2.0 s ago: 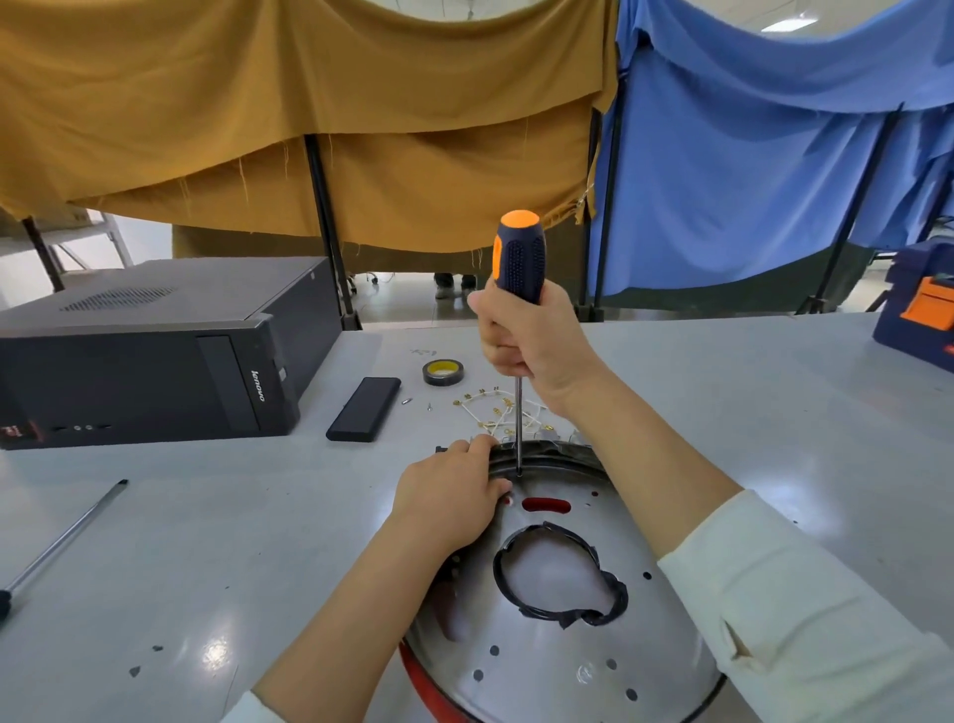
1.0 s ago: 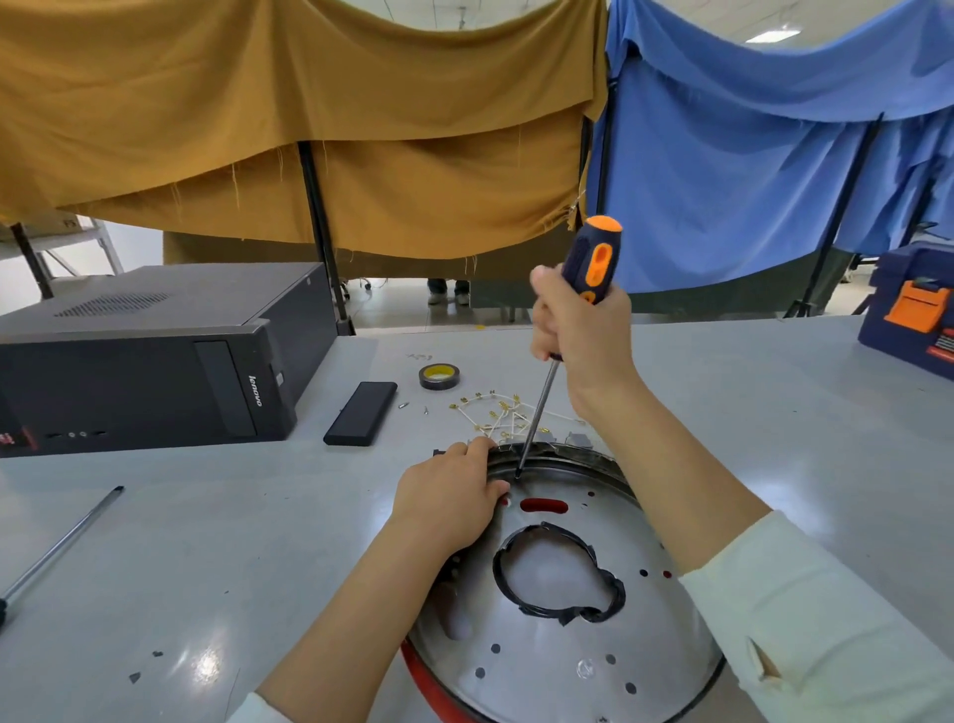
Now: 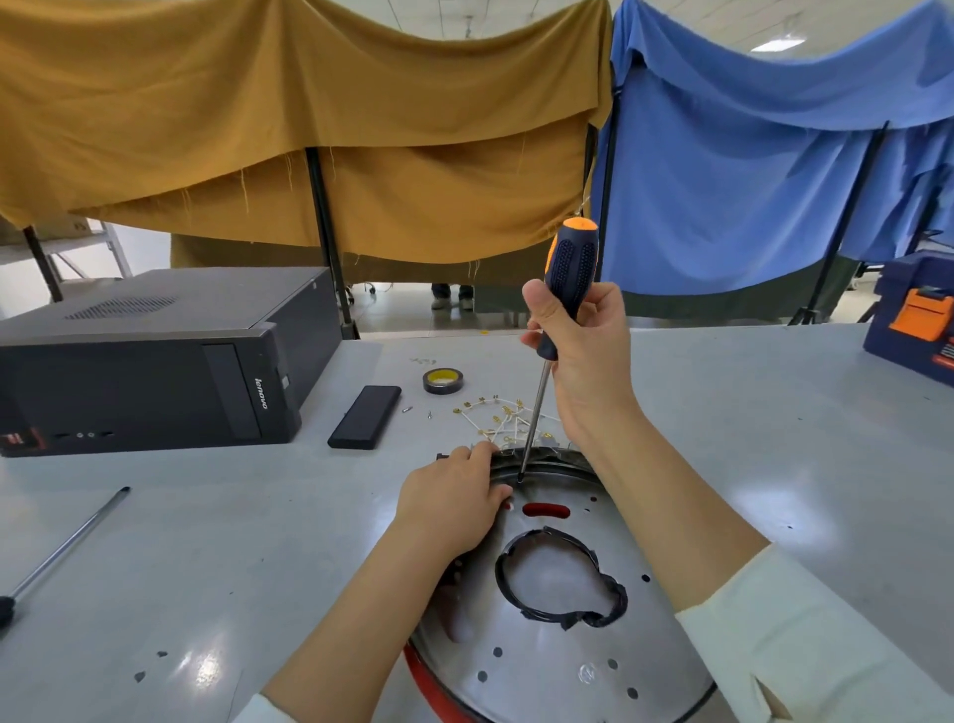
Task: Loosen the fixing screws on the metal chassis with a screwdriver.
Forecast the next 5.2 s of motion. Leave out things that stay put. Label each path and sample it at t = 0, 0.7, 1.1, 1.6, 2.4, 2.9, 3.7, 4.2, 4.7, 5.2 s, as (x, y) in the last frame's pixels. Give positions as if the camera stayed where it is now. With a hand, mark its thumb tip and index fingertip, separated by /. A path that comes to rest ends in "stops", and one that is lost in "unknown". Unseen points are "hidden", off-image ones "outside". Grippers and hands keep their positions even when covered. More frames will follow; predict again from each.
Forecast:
navy and orange screwdriver: (568, 286) (549, 287) (562, 281) (571, 280) (552, 279) (545, 281) (544, 278) (537, 277) (529, 278) (560, 277)
left hand: (511, 471)/(493, 439) (509, 475)/(504, 443) (507, 474)/(511, 455) (507, 474)/(513, 458) (508, 474)/(512, 457) (517, 472)/(512, 454) (516, 470)/(512, 455) (514, 471)/(510, 459) stops
right hand: (524, 287)/(555, 292) (568, 301)/(513, 304) (562, 308)/(525, 310) (566, 307)/(539, 302) (548, 313)/(517, 315) (546, 316)/(513, 320) (551, 318)/(516, 333) (546, 317)/(510, 330) (539, 322)/(504, 338) (544, 316)/(520, 318)

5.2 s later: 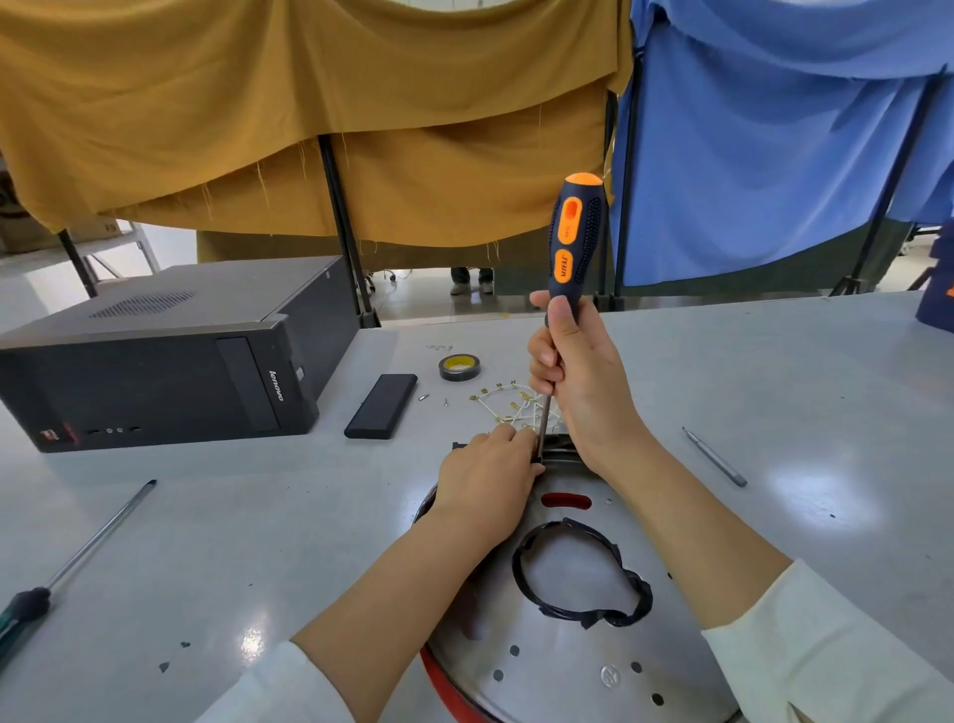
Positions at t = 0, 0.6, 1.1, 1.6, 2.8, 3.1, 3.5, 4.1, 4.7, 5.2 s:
navy and orange screwdriver: (571, 253) (619, 246) (601, 234) (616, 334) (576, 451) (575, 450) (573, 448) (570, 452) (571, 447) (617, 420)
round metal cooker chassis with red shell: (584, 592) (587, 584) (591, 577) (589, 580) (586, 592) (581, 592) (577, 585) (571, 573) (577, 577) (581, 575)
small metal screw: hidden hidden hidden hidden hidden (468, 392) (422, 419) (443, 402) hidden hidden
left hand: (539, 454)/(522, 448) (530, 455)/(518, 441) (538, 451)/(521, 436) (538, 451)/(521, 436) (528, 427)/(525, 428) (463, 387)/(463, 383) (409, 421)/(420, 422) (435, 399)/(434, 403) (523, 410)/(523, 412) (455, 486)/(474, 425)
right hand: (555, 297)/(529, 300) (565, 281)/(561, 311) (571, 277)/(586, 291) (549, 370)/(553, 357) (570, 459)/(555, 436) (568, 462)/(557, 438) (569, 455)/(554, 437) (570, 459)/(556, 434) (567, 458)/(555, 431) (607, 444)/(605, 418)

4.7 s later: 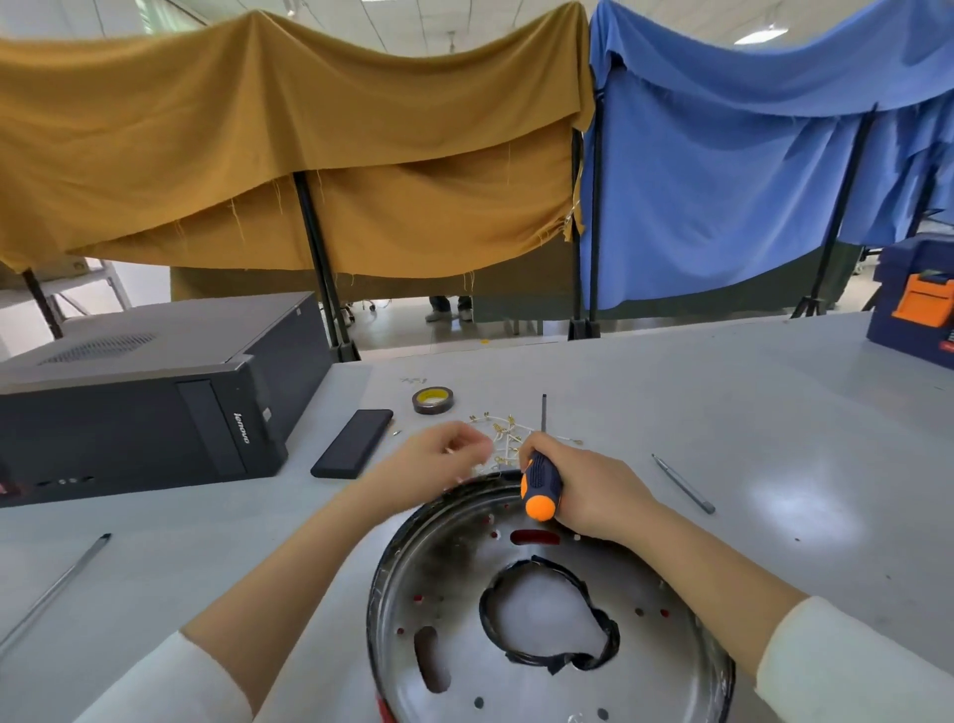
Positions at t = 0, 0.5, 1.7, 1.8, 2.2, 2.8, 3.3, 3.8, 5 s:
navy and orange screwdriver: (541, 482) (584, 453) (547, 484) (550, 490) (584, 412) (557, 326) (568, 290) (539, 323) (561, 320)
round metal cooker chassis with red shell: (550, 619) (555, 616) (562, 634) (562, 632) (566, 628) stops
left hand: (491, 446)/(492, 448) (423, 528)/(443, 462) (430, 527)/(429, 504) (448, 524)/(447, 478) (541, 536)/(491, 468) (542, 536)/(490, 468) (543, 532)/(485, 470) stops
right hand: (537, 493)/(524, 467) (576, 478)/(572, 452) (547, 497)/(529, 468) (547, 498)/(529, 469) (541, 416)/(557, 406) (493, 350)/(529, 347) (512, 327)/(559, 375) (493, 357)/(535, 396) (510, 350)/(543, 393)

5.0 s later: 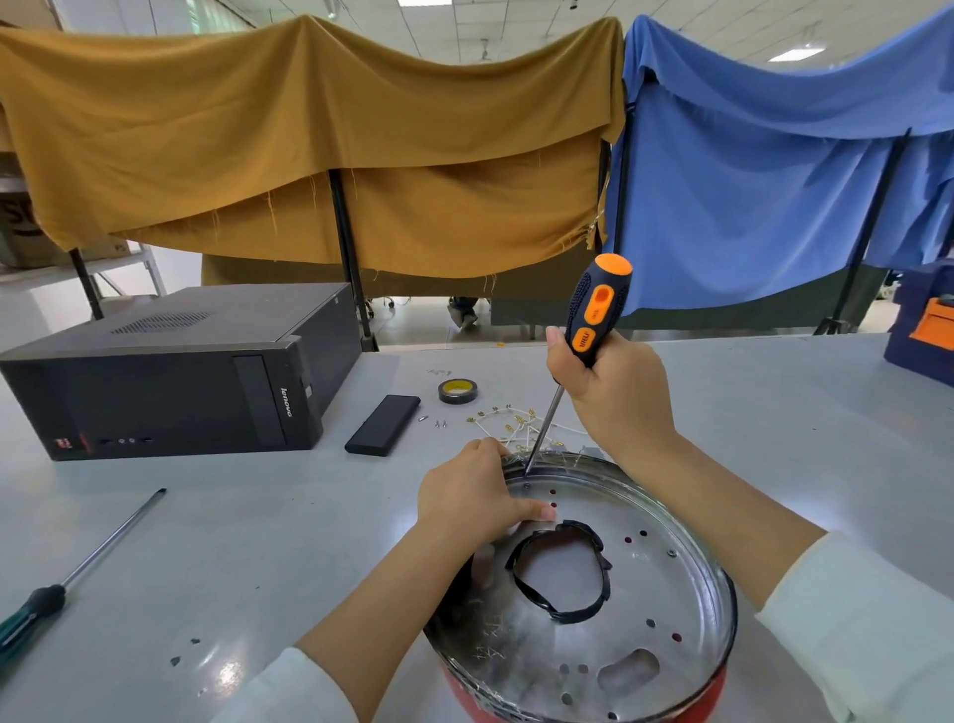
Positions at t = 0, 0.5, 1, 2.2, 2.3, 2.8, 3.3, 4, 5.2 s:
navy and orange screwdriver: (595, 313) (583, 314) (573, 309) (554, 293) (568, 291) (560, 292) (570, 291) stops
right hand: (548, 337)/(574, 378) (543, 338)/(565, 378) (533, 333)/(558, 375) (513, 318)/(532, 350) (522, 314)/(534, 346) (507, 312)/(547, 332) (528, 292)/(542, 311) (512, 280)/(540, 294) (526, 282)/(547, 288)

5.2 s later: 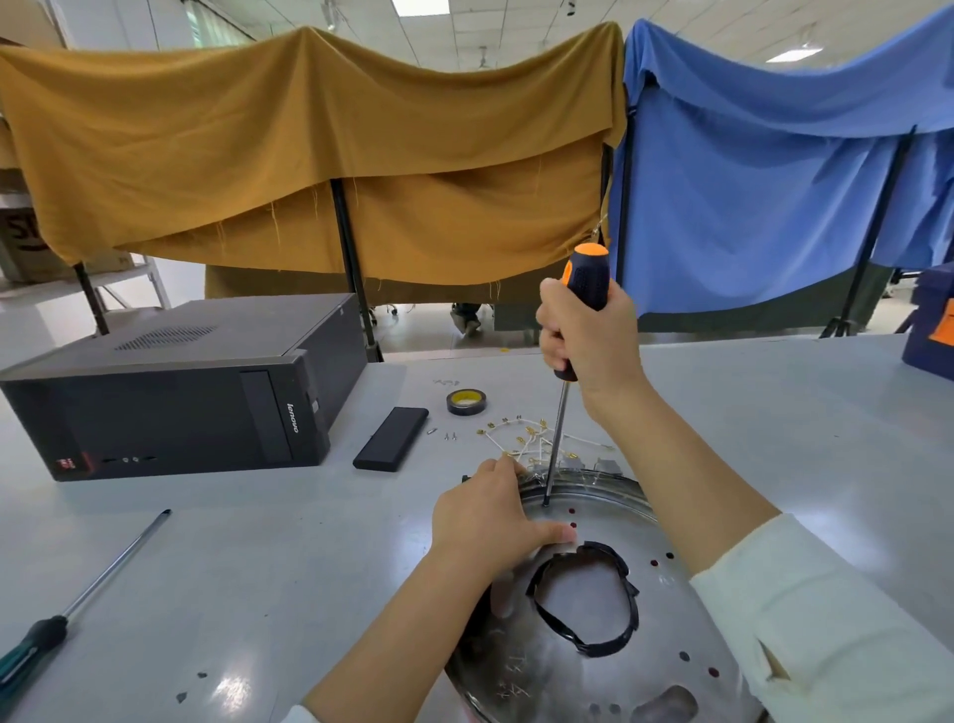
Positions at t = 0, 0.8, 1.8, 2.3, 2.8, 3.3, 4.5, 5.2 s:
navy and orange screwdriver: (584, 298) (595, 303) (562, 303) (562, 300) (550, 302) stops
right hand: (542, 294)/(564, 300) (575, 303)/(576, 311) (554, 327)/(539, 339) (561, 325)/(536, 347) (567, 327)/(517, 341) (559, 326)/(529, 340) (565, 323)/(524, 343) (549, 335)/(525, 349)

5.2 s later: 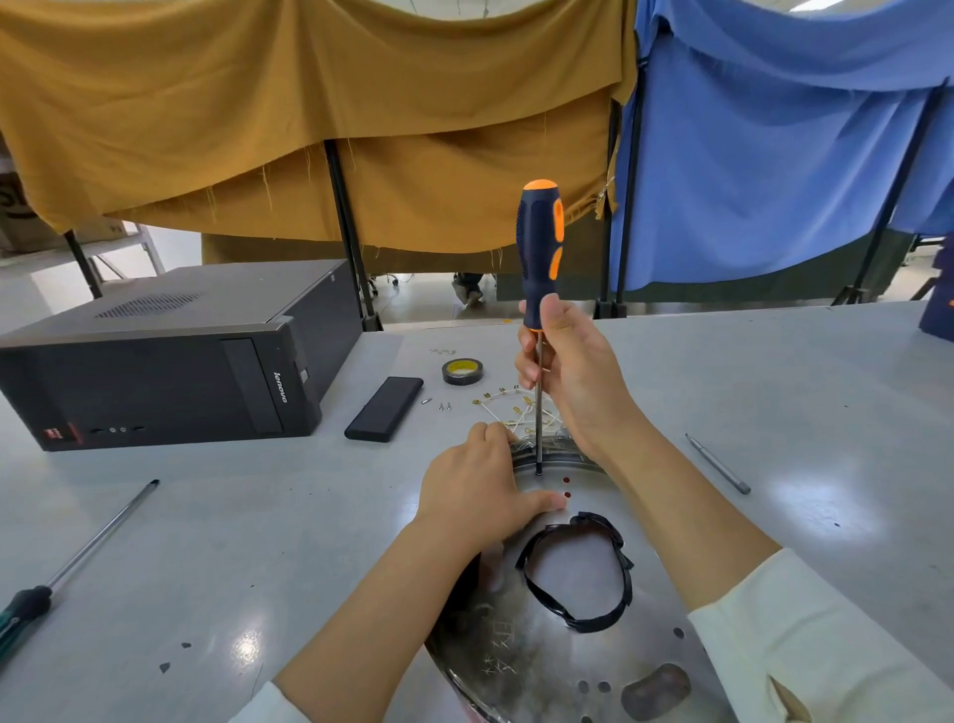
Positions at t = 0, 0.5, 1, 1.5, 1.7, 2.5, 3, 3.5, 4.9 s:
navy and orange screwdriver: (538, 258) (543, 256) (539, 256) (540, 256) (554, 255) (556, 254) (591, 247) (705, 215) (576, 459)
left hand: (568, 488)/(510, 434) (566, 489)/(509, 434) (566, 488)/(508, 434) (567, 489)/(510, 435) (568, 488)/(509, 435) (567, 489)/(510, 436) (541, 461)/(537, 448) (541, 458)/(532, 451) (541, 464)/(539, 462)
right hand: (543, 297)/(517, 312) (552, 292)/(513, 312) (549, 297)/(510, 306) (554, 293)/(513, 307) (536, 305)/(541, 307) (562, 301)/(519, 294) (591, 280)/(547, 291) (637, 235)/(603, 279) (580, 457)/(565, 447)

